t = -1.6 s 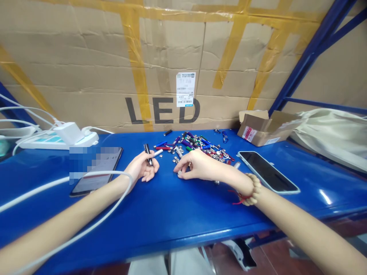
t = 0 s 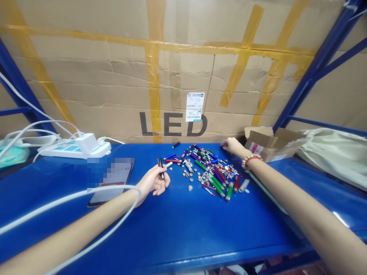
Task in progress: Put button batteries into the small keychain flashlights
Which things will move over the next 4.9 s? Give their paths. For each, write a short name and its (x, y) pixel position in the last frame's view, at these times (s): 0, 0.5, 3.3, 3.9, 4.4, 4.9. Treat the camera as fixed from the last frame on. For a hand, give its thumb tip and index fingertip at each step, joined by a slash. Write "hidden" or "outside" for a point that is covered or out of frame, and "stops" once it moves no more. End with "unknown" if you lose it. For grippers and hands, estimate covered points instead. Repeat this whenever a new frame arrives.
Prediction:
black keychain flashlight body: (161, 168) (162, 173) (167, 176) (166, 183) (175, 188) hidden
left hand: (169, 167)/(167, 171) (166, 161)/(167, 171) (175, 168)/(174, 180) (176, 184)/(181, 182) (179, 189)/(185, 180) (176, 175)/(174, 173)
right hand: (223, 147)/(221, 147) (225, 151)/(219, 151) (211, 136)/(214, 138) (186, 182)/(188, 184) (194, 168)/(184, 165) (183, 174)/(176, 160)

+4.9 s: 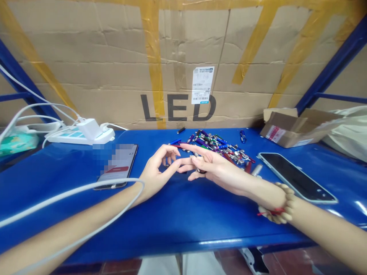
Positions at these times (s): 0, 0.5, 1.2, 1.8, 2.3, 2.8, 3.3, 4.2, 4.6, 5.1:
left hand: (180, 159)/(179, 158) (192, 176)/(192, 170) (185, 162)/(182, 163) (187, 157)/(184, 157) (184, 161)/(185, 158) (185, 163)/(185, 160) (187, 166)/(186, 161) (188, 162)/(187, 152) (188, 162)/(186, 159) (187, 162)/(186, 161)
right hand: (189, 158)/(180, 144) (190, 158)/(178, 145) (188, 162)/(181, 160) (191, 160)/(187, 157) (196, 170)/(187, 172) (188, 168)/(183, 161) (187, 170)/(190, 171) (189, 164)/(185, 165) (194, 162)/(184, 154) (192, 164)/(184, 157)

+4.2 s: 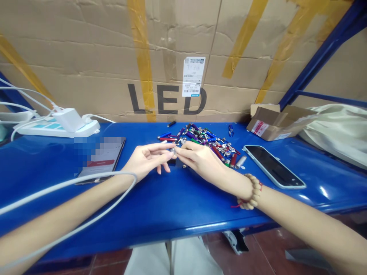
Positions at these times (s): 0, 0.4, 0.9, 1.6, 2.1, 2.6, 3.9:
left hand: (176, 154)/(175, 144) (175, 154)/(175, 152) (174, 154)/(174, 153) (171, 151)/(171, 152) (171, 153)/(171, 155) (172, 155)/(172, 163) (175, 157)/(174, 158)
right hand: (177, 156)/(174, 157) (182, 154)/(172, 146) (179, 155)/(171, 149) (179, 155)/(171, 145) (176, 159)/(170, 147) (174, 163)/(175, 156) (176, 157)/(175, 160)

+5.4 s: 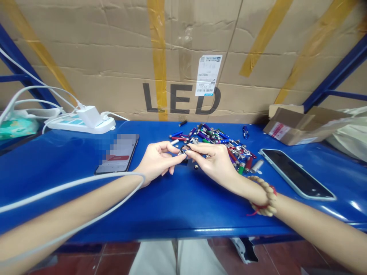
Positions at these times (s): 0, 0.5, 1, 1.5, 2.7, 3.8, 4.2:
left hand: (187, 154)/(176, 155) (191, 160)/(182, 163) (185, 147)/(182, 150) (189, 149)/(185, 158) (187, 160)/(188, 160) (184, 154)/(184, 153) (185, 155)/(184, 153)
right hand: (188, 152)/(183, 154) (188, 151)/(181, 151) (195, 145)/(191, 145) (191, 148)/(186, 139) (196, 170)/(194, 166) (196, 169)/(200, 166) (196, 169)/(200, 165)

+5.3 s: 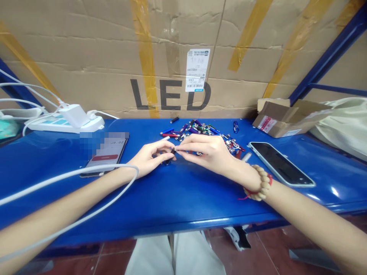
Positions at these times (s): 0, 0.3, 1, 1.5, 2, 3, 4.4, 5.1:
left hand: (175, 153)/(177, 151) (174, 153)/(176, 151) (175, 156)/(177, 154) (174, 154)/(171, 148) (176, 157)/(173, 152) (179, 160)/(177, 154) (175, 155)/(173, 150) (176, 154)/(172, 149)
right hand: (182, 153)/(176, 150) (182, 153)/(176, 151) (179, 159)/(177, 157) (193, 161)/(195, 157) (198, 158)/(196, 159) (183, 154)/(180, 153) (182, 157)/(177, 149) (187, 156)/(189, 154)

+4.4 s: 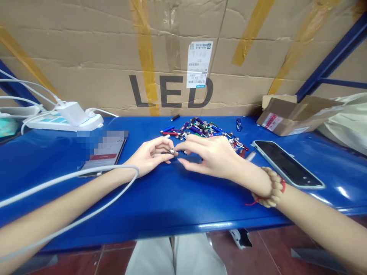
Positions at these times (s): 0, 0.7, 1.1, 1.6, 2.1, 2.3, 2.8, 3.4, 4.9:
black keychain flashlight body: (168, 153) (169, 152) (172, 156) (172, 155) (165, 146) (164, 146) (158, 148) (159, 142) (160, 148)
left hand: (176, 155)/(173, 150) (176, 154)/(172, 148) (179, 160)/(177, 153) (179, 159)/(176, 151) (172, 143)/(171, 141) (171, 142)/(172, 142) (170, 139)/(169, 140) (168, 135)/(166, 139) (168, 135)/(172, 144)
right hand: (183, 156)/(178, 148) (188, 155)/(191, 154) (182, 156)/(177, 152) (181, 157)/(180, 156) (180, 154)/(173, 147) (179, 157)/(175, 157) (181, 156)/(175, 151) (186, 153)/(176, 153) (184, 152)/(178, 155)

